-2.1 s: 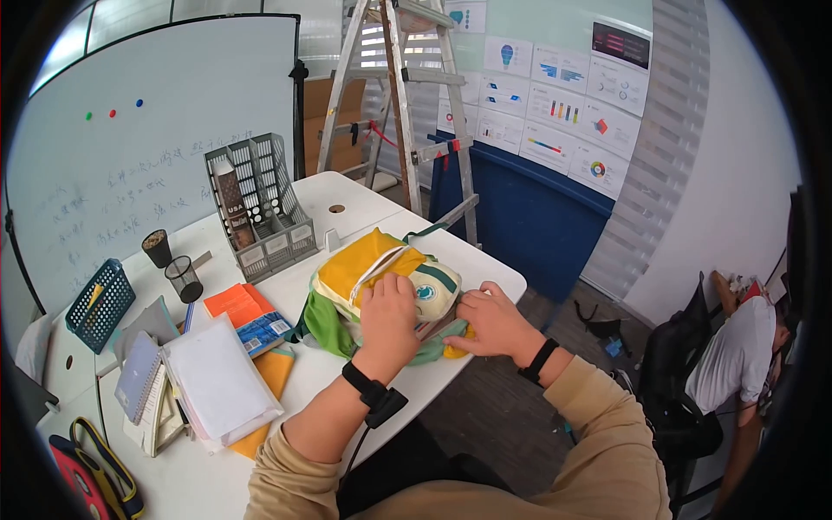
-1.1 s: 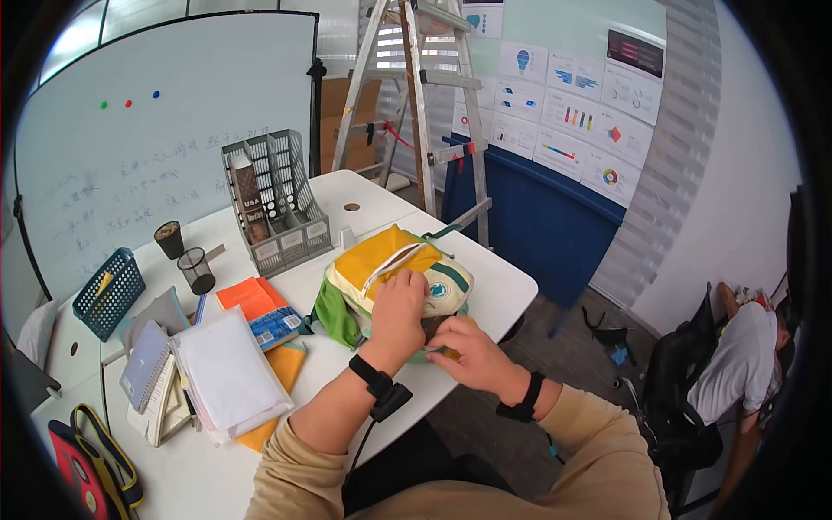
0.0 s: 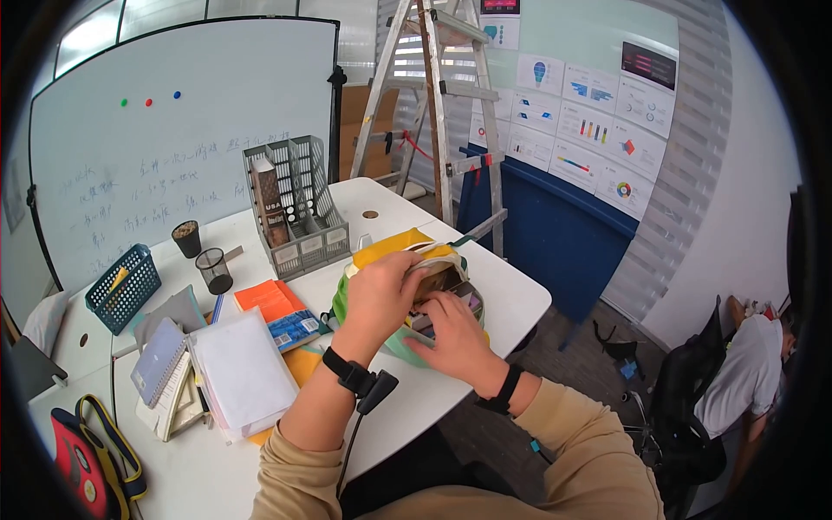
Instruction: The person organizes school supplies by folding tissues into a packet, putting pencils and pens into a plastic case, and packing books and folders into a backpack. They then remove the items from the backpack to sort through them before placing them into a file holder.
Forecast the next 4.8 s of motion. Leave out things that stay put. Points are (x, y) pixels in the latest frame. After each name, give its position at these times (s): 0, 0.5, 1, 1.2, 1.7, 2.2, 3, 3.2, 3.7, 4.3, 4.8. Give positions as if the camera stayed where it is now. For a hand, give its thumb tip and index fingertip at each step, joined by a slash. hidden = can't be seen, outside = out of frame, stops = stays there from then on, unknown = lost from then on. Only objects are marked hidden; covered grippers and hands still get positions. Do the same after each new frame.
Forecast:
green, cream and yellow backpack: (413, 291) (411, 291) (408, 290) (413, 290) (415, 293) (414, 289) (404, 293) (397, 294) (391, 302) (389, 296) (380, 282)
left hand: (424, 269)/(417, 262) (378, 325)/(371, 310) (380, 325)/(374, 317) (368, 322)/(365, 312) (380, 321)/(375, 307) (386, 303)/(381, 321) (351, 299)/(342, 296) (424, 306)/(409, 292) (438, 331)/(438, 333) (433, 323)/(430, 319) (413, 311)/(408, 306)
right hand: (412, 336)/(421, 308) (429, 327)/(439, 322) (415, 335)/(421, 324) (401, 345)/(406, 330) (384, 330)/(388, 320) (391, 335)/(403, 336) (473, 284)/(476, 285) (463, 293)/(466, 293) (459, 303)/(464, 304) (422, 316)/(424, 290) (402, 318)/(405, 283)

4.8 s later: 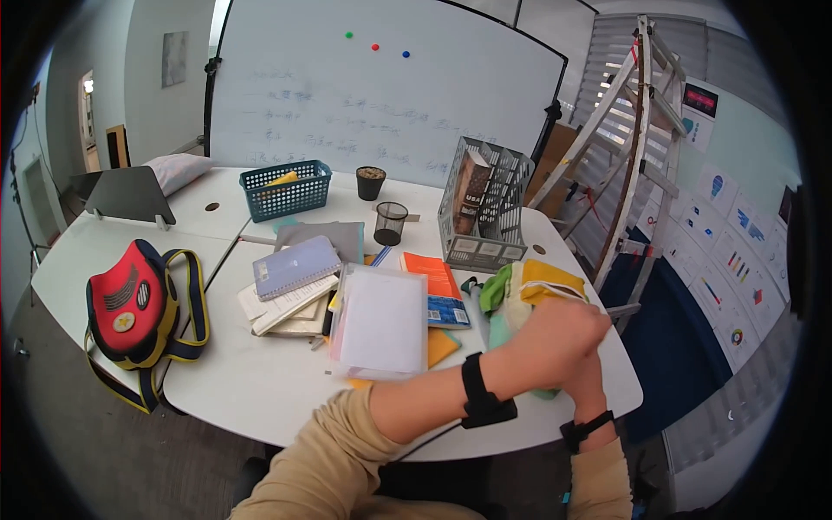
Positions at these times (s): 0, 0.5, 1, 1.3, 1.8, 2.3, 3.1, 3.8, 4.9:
translucent document folder with papers: (381, 322) (383, 323) (387, 321) (399, 310) (396, 288) (447, 256) (440, 287) (435, 289) (432, 289)
purple spiral notebook: (296, 266) (296, 266) (296, 266) (296, 266) (296, 266) (296, 266) (298, 262) (282, 224) (272, 242)
worn book section with chapter title page: (286, 304) (286, 304) (286, 304) (286, 304) (286, 304) (286, 304) (316, 282) (251, 245) (291, 279)
left hand: (586, 348)/(587, 341) (353, 291)/(341, 280) (345, 315)/(331, 314) (356, 312)/(351, 308) (353, 315)/(348, 313) (329, 289)/(324, 280) (311, 290)/(300, 279) (224, 232)/(222, 233) (285, 282)/(254, 280)
right hand: (549, 351)/(567, 323) (461, 353)/(468, 349) (419, 342)/(417, 331) (428, 327)/(422, 310) (428, 326)/(419, 328) (462, 303)/(455, 306) (476, 299)/(468, 300) (472, 301)/(463, 303) (470, 302)/(461, 309)

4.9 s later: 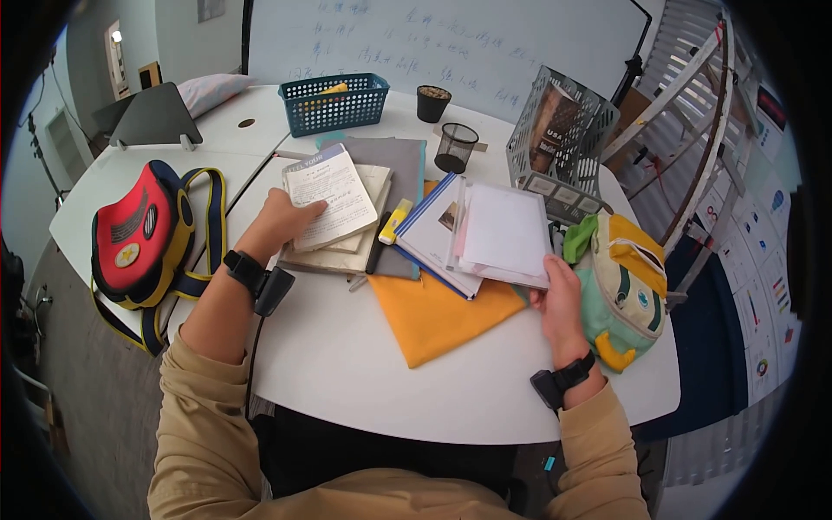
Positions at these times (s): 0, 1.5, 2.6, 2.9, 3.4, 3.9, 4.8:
purple spiral notebook: (312, 157) (340, 147) (300, 171) (299, 170) (307, 160) (288, 96) (353, 215)
worn book section with chapter title page: (331, 201) (333, 194) (344, 204) (344, 204) (351, 200) (332, 149) (325, 135)
worn book section with diagram and highlighted text: (331, 259) (331, 259) (331, 259) (331, 259) (334, 269) (321, 241) hidden
worn book section with green scribble: (370, 188) (370, 188) (370, 188) (370, 188) (350, 255) (352, 229) hidden
left hand: (323, 204)/(286, 201) (302, 187)/(295, 186) (320, 205)/(302, 193) (321, 199)/(311, 195) (326, 188)/(327, 184) (297, 144)/(296, 134) (282, 140)/(280, 122)

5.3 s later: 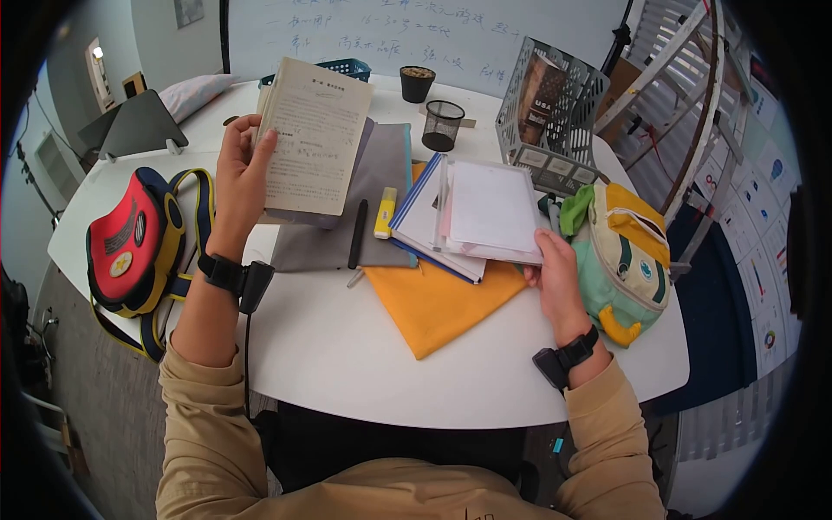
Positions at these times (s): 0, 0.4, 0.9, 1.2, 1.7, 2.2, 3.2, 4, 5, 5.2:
purple spiral notebook: (325, 218) (337, 193) (321, 170) (321, 170) (321, 170) (321, 170) (311, 183) (308, 193) stops
worn book section with chapter title page: (315, 138) (294, 122) (194, 106) (180, 99) (251, 121) (445, 215) (477, 231) hidden (495, 234) (487, 232)
worn book section with diagram and highlighted text: hidden hidden (291, 147) (291, 147) hidden hidden (273, 171) (223, 107) (428, 206) (414, 182)
worn book section with green scribble: hidden hidden (259, 152) (244, 152) (332, 172) (447, 316) (462, 312) hidden (462, 305) (455, 300)
left hand: (268, 131)/(265, 121) (252, 125)/(245, 118) (167, 138)/(157, 145) (160, 139)/(148, 148) (261, 155)/(243, 131) (400, 219)/(390, 186) (293, 192)/(273, 201) (200, 137)/(193, 131) (362, 188)/(373, 184) (366, 180)/(366, 150)
right hand: (539, 231)/(526, 236) (539, 231)/(526, 237) (539, 230)/(526, 237) (538, 232)/(528, 233) (547, 226)/(546, 208) (524, 283)/(468, 246) (500, 260)/(491, 234) unknown

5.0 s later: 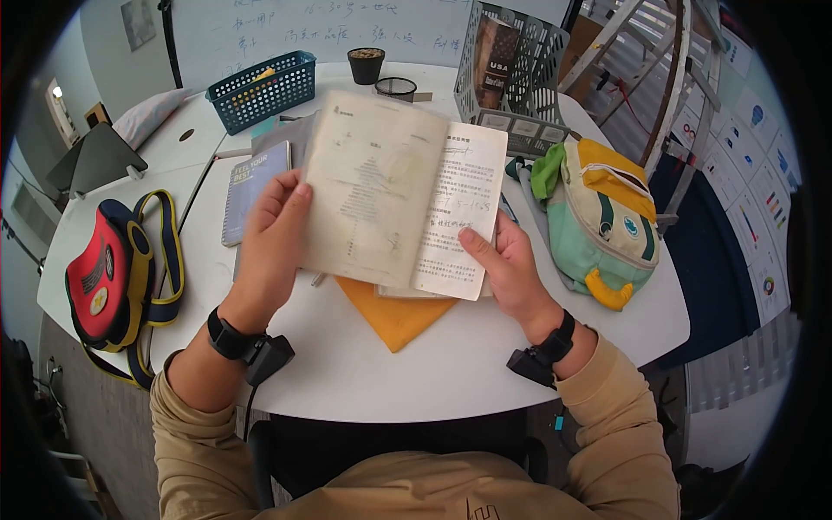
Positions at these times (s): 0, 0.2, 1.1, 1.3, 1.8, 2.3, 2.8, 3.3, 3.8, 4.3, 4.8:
worn book section with chapter title page: (455, 208) (445, 207) (418, 151) (387, 137) (350, 150) (344, 160) (357, 148) (373, 119) (334, 121) (326, 184) (327, 208)
worn book section with diagram and highlighted text: (373, 190) (346, 167) (394, 259) (379, 246) (356, 284) (378, 275) (381, 294) (364, 291) (366, 164) (378, 204) (358, 194)
worn book section with green scribble: (422, 292) (412, 289) (501, 173) (523, 178) (405, 233) (404, 216) (397, 225) (407, 236) (412, 250) (459, 211) (439, 195)
left hand: (302, 182)/(316, 176) (296, 174)/(297, 142) (359, 228)/(346, 203) (341, 214)/(332, 196) (344, 221)/(340, 206) (329, 201)/(350, 201) (395, 270)/(350, 193) (359, 250)/(341, 182) (339, 252)/(302, 188) (380, 272)/(361, 205) (391, 270)/(387, 224)
right hand: (462, 230)/(453, 207) (462, 230)/(453, 207) (509, 205)/(483, 192) (543, 197)/(534, 176) (476, 251)/(452, 241) (442, 264)/(444, 232) (422, 297)/(429, 264) (441, 254)/(475, 189) (440, 266)/(438, 236) (477, 234)/(479, 207) (456, 235)/(453, 208)

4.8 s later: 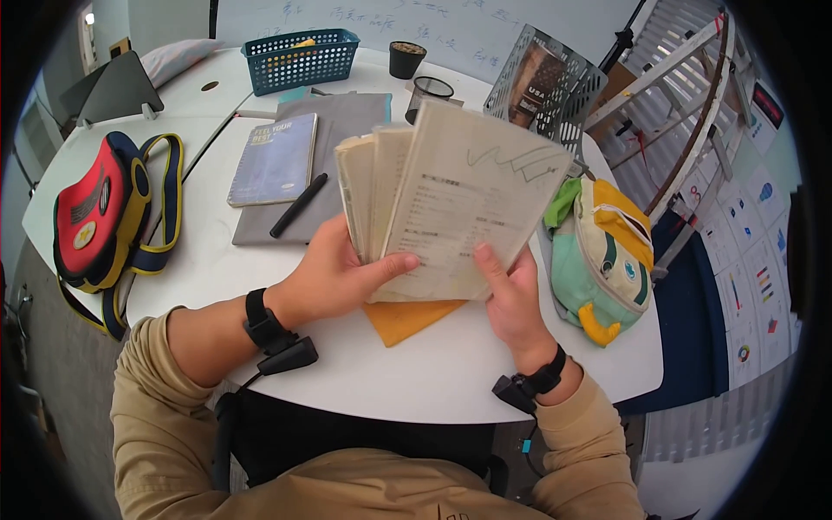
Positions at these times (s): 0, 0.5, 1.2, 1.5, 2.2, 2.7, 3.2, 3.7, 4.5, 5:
purple spiral notebook: (274, 160) (274, 160) (273, 155) (248, 98) (366, 141) (373, 156) (367, 151) (351, 184) (350, 240) (354, 269)
worn book section with chapter title page: (356, 188) (383, 179) (438, 150) (440, 146) (427, 152) (410, 159) (396, 164) (375, 183) (445, 228) (444, 275)
worn book section with diagram and highlighted text: (387, 182) (416, 166) (468, 147) (472, 144) (464, 147) (455, 162) (430, 153) (408, 176) (447, 251) (449, 301)
worn book section with green scribble: (471, 201) (489, 199) (512, 191) (513, 192) (506, 194) (501, 203) (478, 199) (475, 218) (451, 281) (452, 324)
left hand: (410, 264)/(413, 218) (356, 174)/(361, 152) (252, 156)/(234, 145) (233, 114)/(216, 104) (341, 163)/(336, 132) (365, 195)/(383, 180) (358, 192)/(372, 174) (398, 245)/(375, 176) (408, 314)/(417, 246) (400, 325)/(422, 268)
right hand: (479, 244)/(477, 217) (472, 256)/(473, 230) (502, 234)/(498, 208) (503, 234)/(499, 207) (495, 241)/(497, 208) (486, 257)/(485, 226) (474, 248)/(467, 222) (451, 277)/(461, 232) (435, 315)/(431, 268) (427, 319)/(428, 258)

